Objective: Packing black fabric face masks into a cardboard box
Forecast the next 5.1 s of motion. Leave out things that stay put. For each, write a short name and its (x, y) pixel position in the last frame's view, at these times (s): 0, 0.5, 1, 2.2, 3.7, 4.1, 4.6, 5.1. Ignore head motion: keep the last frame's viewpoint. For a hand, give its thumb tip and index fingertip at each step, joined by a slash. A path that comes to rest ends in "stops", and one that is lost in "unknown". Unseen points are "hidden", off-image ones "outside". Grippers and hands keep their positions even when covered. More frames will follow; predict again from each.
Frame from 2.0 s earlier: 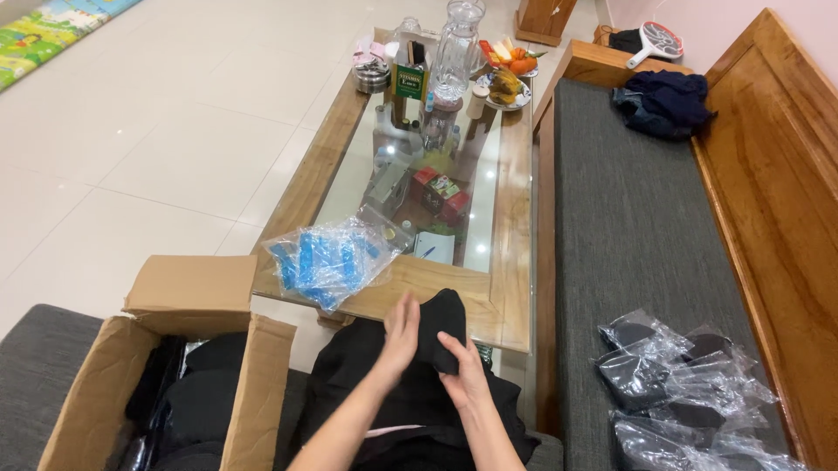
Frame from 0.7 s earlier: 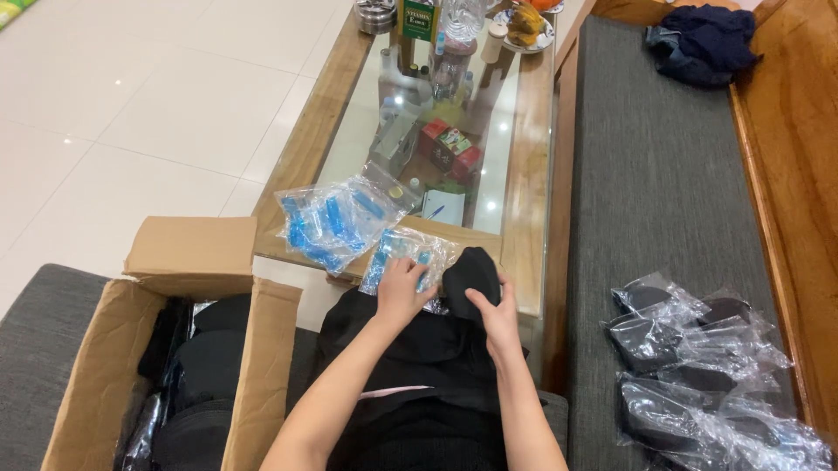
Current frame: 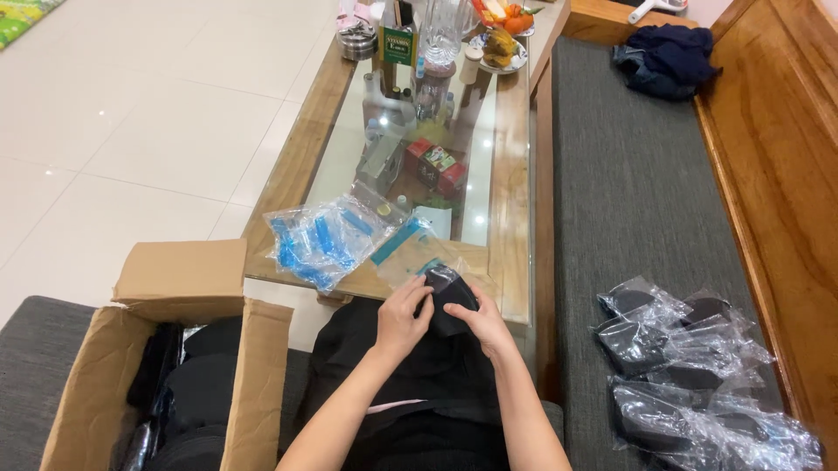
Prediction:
stack of black face masks: (449, 300) (448, 309) (437, 305) (439, 288) (599, 381) (624, 434) (615, 426) (615, 426)
clear plastic bag with blue print: (416, 258) (434, 275) (434, 302) (439, 285) (602, 381) (626, 433) (619, 424) (619, 424)
left hand: (428, 295)/(432, 290) (423, 305)/(369, 285) (442, 328)/(437, 311) (432, 311)/(423, 265) (390, 311)/(391, 299) (391, 310)/(395, 304) (391, 311)/(395, 304) (354, 330)/(345, 298)
right hand: (437, 305)/(450, 285) (442, 300)/(449, 295) (440, 310)/(445, 288) (440, 310)/(458, 268) (601, 389)/(625, 396) (635, 448)/(655, 454) (654, 449)/outside (469, 341)/(481, 318)

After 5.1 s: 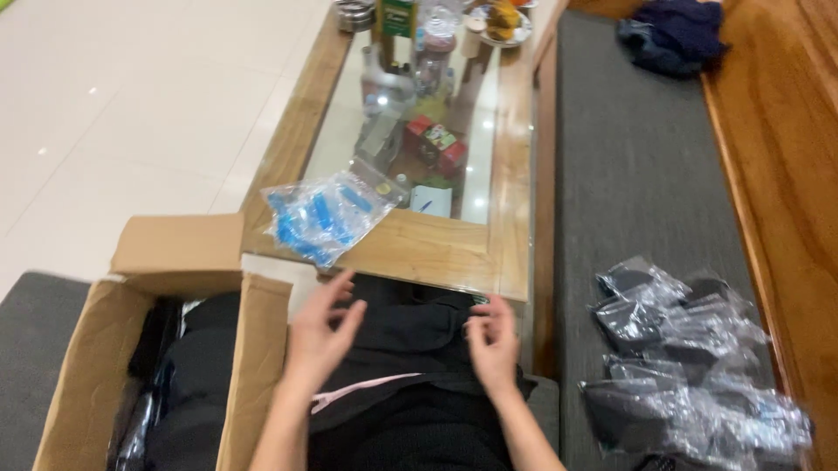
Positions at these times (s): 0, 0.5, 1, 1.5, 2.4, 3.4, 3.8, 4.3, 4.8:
stack of black face masks: hidden (182, 449) (182, 449) (202, 440) (333, 289) (427, 254) (451, 242) (401, 280) (393, 278)
left hand: (359, 306)/(350, 274) (154, 353)/(135, 332) (201, 420)/(173, 372) (204, 454)/(192, 402) (323, 306)/(323, 273) (411, 269)/(428, 236) (427, 294)/(414, 283) (409, 294)/(393, 279) (404, 294)/(399, 281)
right hand: (474, 320)/(485, 297) (427, 334)/(424, 315) (426, 335)/(420, 319) (425, 335)/(418, 322) (387, 321)/(401, 274) (432, 266)/(438, 250) (446, 255)/(471, 243) (414, 293)/(436, 265) (413, 293)/(416, 275)

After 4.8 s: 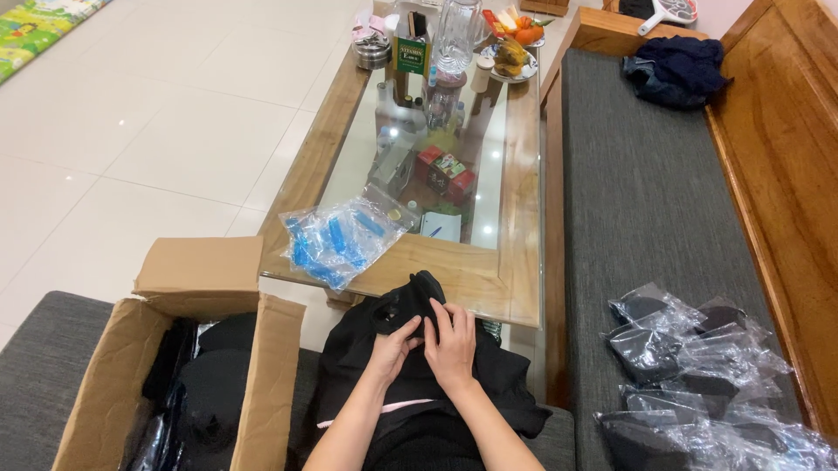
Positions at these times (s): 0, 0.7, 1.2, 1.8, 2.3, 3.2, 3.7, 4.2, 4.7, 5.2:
black fabric face mask: hidden hidden hidden (412, 287) (464, 280) stops
left hand: (419, 319)/(414, 306) (417, 316)/(404, 300) (419, 316)/(402, 301) (421, 322)/(405, 301) (406, 321)/(394, 304) (408, 318)/(397, 300) (409, 315)/(398, 300) (414, 318)/(402, 301) stops
right hand: (429, 318)/(433, 301) (432, 312)/(436, 291) (426, 317)/(435, 299) (427, 303)/(429, 298) (477, 293)/(483, 291) (464, 297)/(469, 285) (464, 297)/(470, 286) (455, 291)/(450, 280) (417, 290)/(417, 283) (426, 311)/(422, 304)

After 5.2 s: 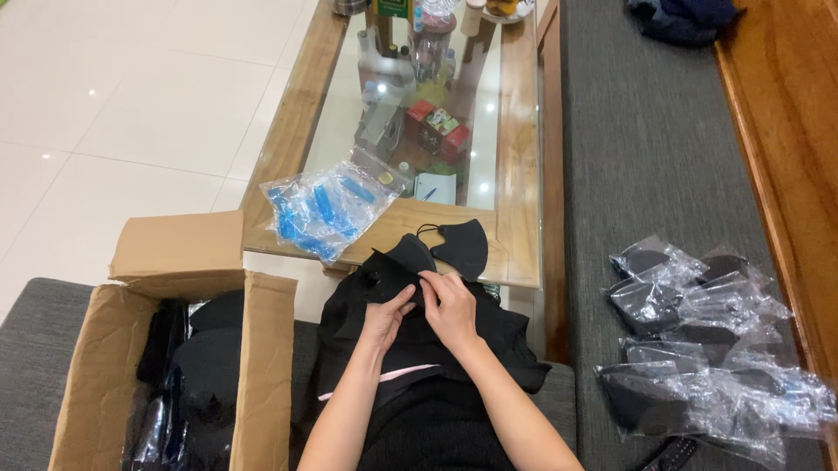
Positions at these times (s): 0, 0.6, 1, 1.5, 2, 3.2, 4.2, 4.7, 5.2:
black fabric face mask: (412, 256) (462, 245) (463, 247) (465, 242) (465, 242) (468, 246) (468, 246) hidden hidden
black fabric face mask: hidden hidden hidden hidden hidden hidden (416, 258) (465, 245) (463, 245)
right hand: (423, 281)/(419, 275) (477, 269)/(476, 266) (472, 269)/(484, 254) (473, 264)/(478, 253) (473, 264)/(479, 253) (408, 261)/(411, 257) (440, 270)/(442, 261) (481, 259)/(482, 254) (476, 259)/(489, 245)

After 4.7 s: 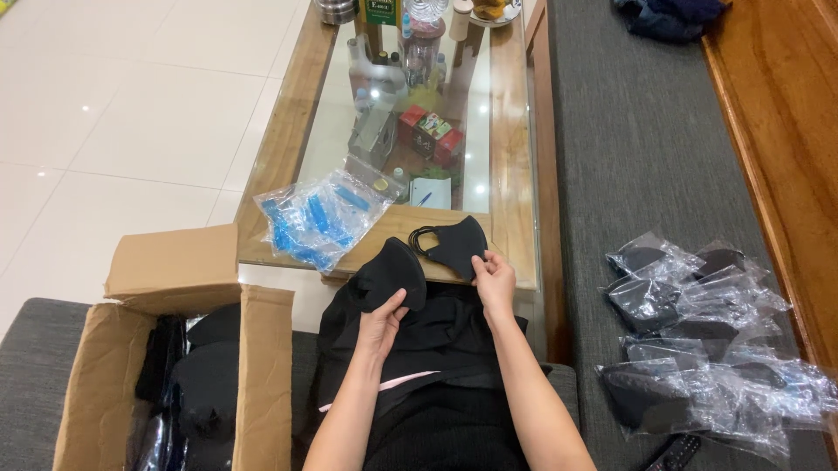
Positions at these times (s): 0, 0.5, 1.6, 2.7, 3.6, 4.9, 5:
black fabric face mask: hidden hidden hidden hidden (406, 260) (456, 244) (456, 245)
right hand: (477, 259)/(478, 254) (472, 259)/(484, 245) (470, 258)/(477, 245) (408, 265)/(406, 251) (427, 274)/(427, 265) (471, 259)/(477, 246) (472, 260)/(476, 246)

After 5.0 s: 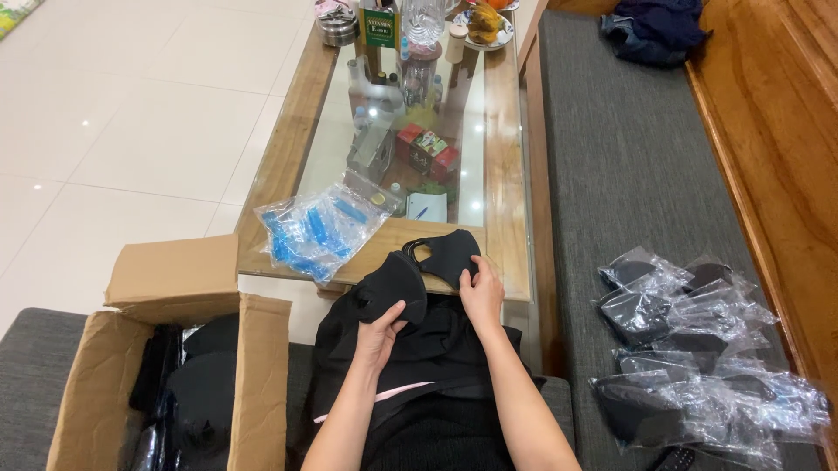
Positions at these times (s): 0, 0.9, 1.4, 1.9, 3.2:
right hand: (468, 271)/(472, 258) (410, 302)/(425, 272) (409, 294)/(426, 261) (401, 279)/(400, 262) (458, 270)/(457, 268)

